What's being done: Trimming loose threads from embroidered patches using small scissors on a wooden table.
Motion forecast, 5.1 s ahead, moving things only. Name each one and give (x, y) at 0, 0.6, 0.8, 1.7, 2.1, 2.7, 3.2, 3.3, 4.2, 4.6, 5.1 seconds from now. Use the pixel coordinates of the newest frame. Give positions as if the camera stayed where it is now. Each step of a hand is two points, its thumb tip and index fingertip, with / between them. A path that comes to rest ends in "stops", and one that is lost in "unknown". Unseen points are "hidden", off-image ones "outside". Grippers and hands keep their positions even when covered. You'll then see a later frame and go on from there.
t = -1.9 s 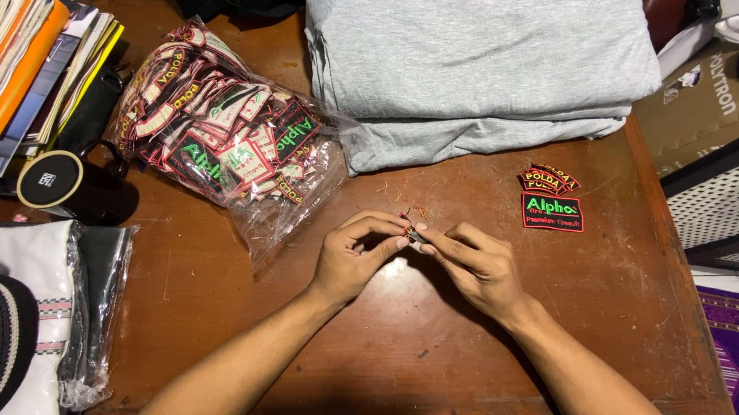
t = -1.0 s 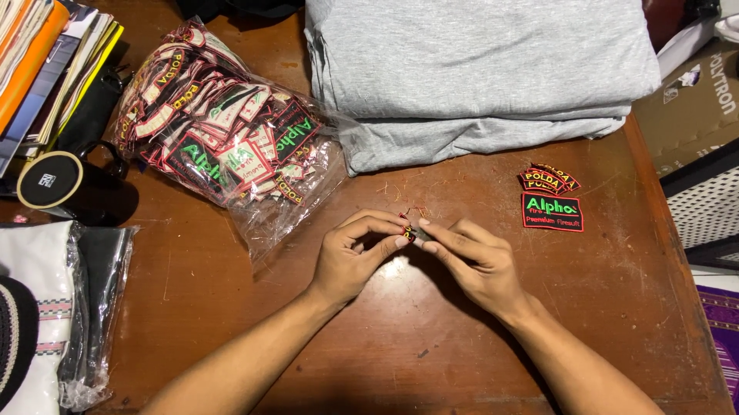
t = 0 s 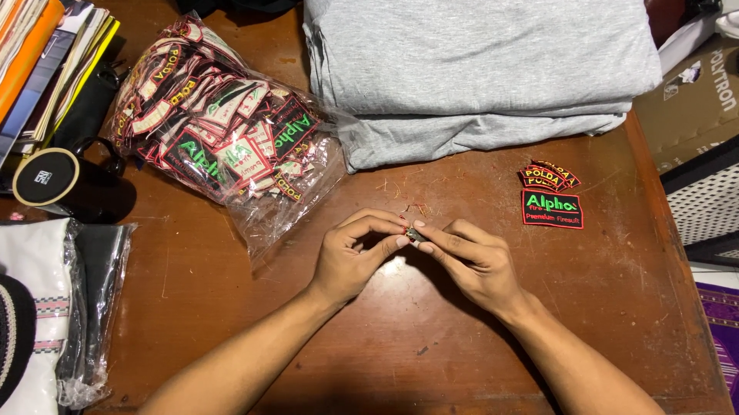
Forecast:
curved POLDA patch: (409, 232) (409, 231) (409, 231) (426, 237) (431, 235) (420, 230) (408, 236) (404, 236) (412, 230) (403, 224) (404, 227)
small yellow-handled thread snips: (431, 241) (430, 240) (434, 236) (466, 234) (462, 244) (477, 235) (462, 247) (462, 247) (467, 237) (447, 232) (440, 237)
left hand: (409, 236)/(406, 229) (408, 236)/(405, 228) (409, 235)/(405, 228) (414, 251)/(412, 247) (411, 251)/(409, 247) (400, 235)/(398, 231) (407, 234)/(404, 234) (413, 238)/(407, 232) (405, 231)/(405, 230) (394, 223)/(390, 226) (397, 227)/(379, 220)
right hand: (424, 243)/(417, 229) (423, 240)/(416, 226) (429, 236)/(423, 221) (438, 228)/(438, 231) (416, 243)/(428, 246) (440, 223)/(439, 233) (422, 234)/(421, 238) (424, 234)/(421, 238) (433, 230)/(431, 228) (429, 240)/(431, 212) (426, 238)/(421, 222)

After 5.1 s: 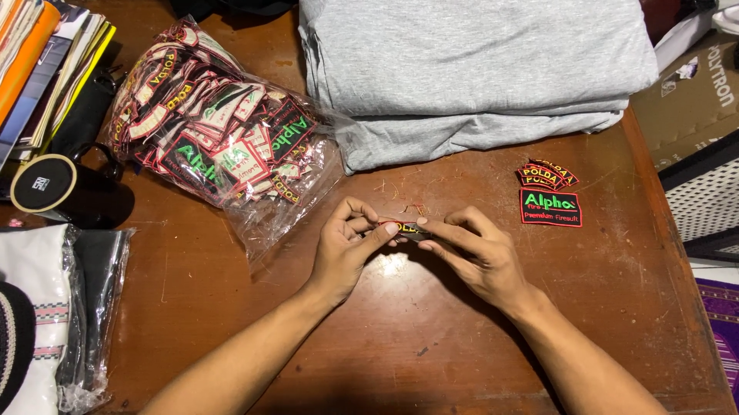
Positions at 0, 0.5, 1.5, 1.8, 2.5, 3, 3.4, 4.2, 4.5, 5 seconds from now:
right hand: (425, 239)/(420, 223) (425, 239)/(420, 227) (426, 242)/(419, 228) (429, 243)/(421, 231) (432, 232)/(428, 221) (437, 236)/(428, 225) stops

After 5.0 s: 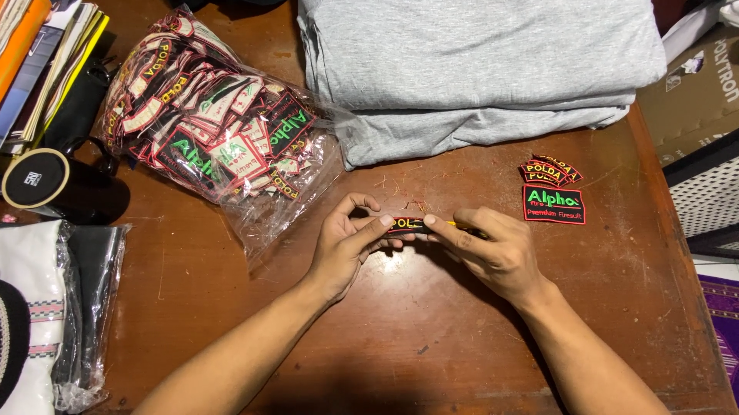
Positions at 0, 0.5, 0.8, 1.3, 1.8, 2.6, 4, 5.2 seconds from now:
curved POLDA patch: (406, 224) (406, 223) (408, 224) (408, 221) (407, 222) (407, 219) (423, 243) (395, 215)
small yellow-handled thread snips: (447, 229) (447, 230) (447, 230) (445, 244) (447, 229) (448, 225) (468, 222) (430, 236)
left hand: (389, 219)/(379, 209) (389, 219)/(379, 208) (390, 218)/(379, 207) (385, 215)/(375, 205) (391, 218)/(378, 207) (390, 218)/(377, 208) (415, 247)/(418, 237) (397, 226)/(396, 233)
right hand: (442, 237)/(428, 223) (446, 235)/(429, 226) (444, 238)/(428, 227) (439, 253)/(428, 242) (434, 233)/(429, 217) (434, 230)/(430, 214) (431, 225)/(437, 223) (438, 218)/(431, 263)

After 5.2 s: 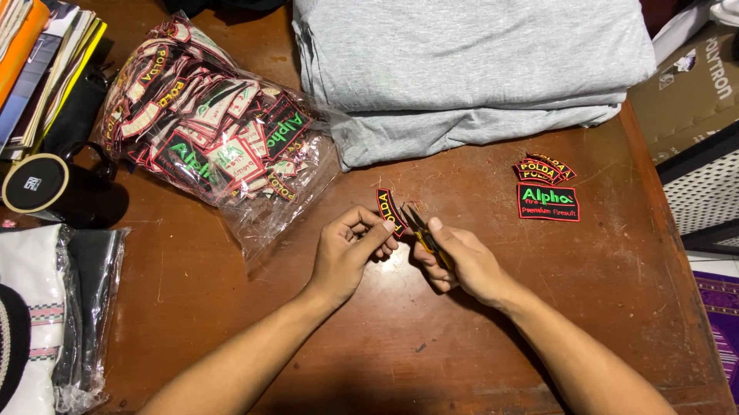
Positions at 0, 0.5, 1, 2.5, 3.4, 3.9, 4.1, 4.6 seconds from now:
right hand: (431, 216)/(425, 261) (422, 223)/(425, 266) (424, 228)/(426, 269) (421, 226)/(416, 263) (425, 221)/(412, 258) (425, 233)/(403, 242) (424, 233)/(397, 223) (418, 234)/(399, 218)

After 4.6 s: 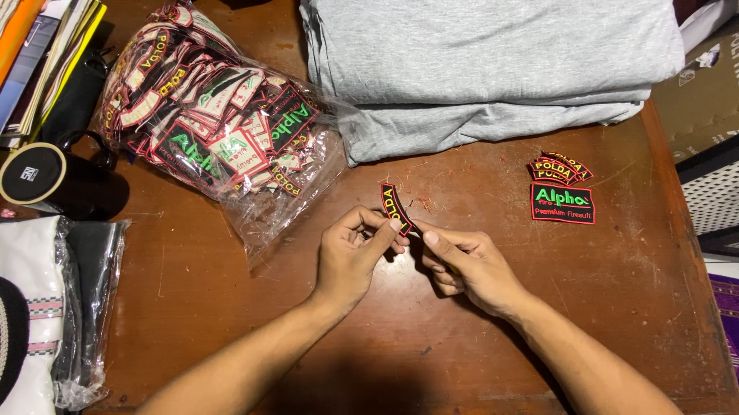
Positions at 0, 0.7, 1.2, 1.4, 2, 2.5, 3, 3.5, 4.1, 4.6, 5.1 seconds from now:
right hand: (427, 235)/(407, 217) (427, 233)/(405, 218) (426, 234)/(405, 219) (426, 234)/(406, 218) (425, 230)/(403, 221) (427, 232)/(405, 233) (426, 233)/(404, 236) (430, 232)/(407, 238) (436, 226)/(434, 270) (434, 227)/(433, 266) (434, 226)/(430, 264)

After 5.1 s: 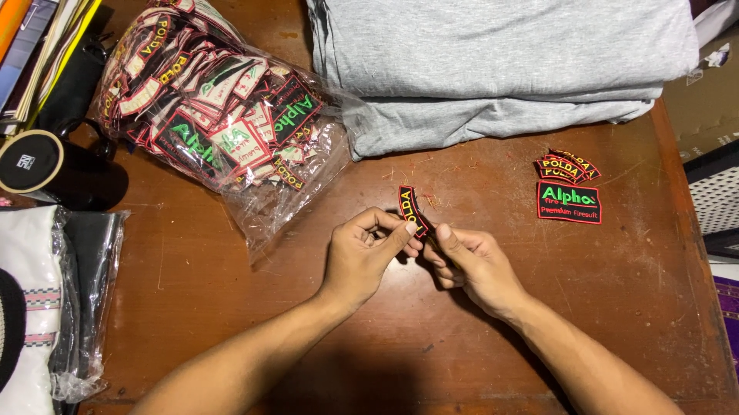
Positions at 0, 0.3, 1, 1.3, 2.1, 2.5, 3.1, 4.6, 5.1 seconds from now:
curved POLDA patch: (410, 212) (407, 210) (424, 222) (419, 222) (437, 216) (434, 243) (421, 223) (429, 251) (425, 247)
small yellow-handled thread snips: (434, 235) (449, 220) (472, 217) (469, 222) (487, 212) (476, 224) (451, 228) (471, 235) (468, 239)
left hand: (415, 227)/(413, 229) (411, 225)/(408, 227) (407, 223)/(406, 225) (399, 211)/(396, 204) (397, 211)/(408, 209) (433, 243)/(433, 234) (413, 223)/(416, 218) (428, 249)/(428, 241) (425, 245)/(427, 236)
right hand: (440, 223)/(435, 262) (452, 208)/(432, 231) (447, 217)/(450, 229) (444, 221)/(445, 227) (464, 209)/(463, 217) (445, 221)/(445, 220) (439, 242)/(441, 204) (435, 238)/(439, 233) (439, 235)/(440, 234)

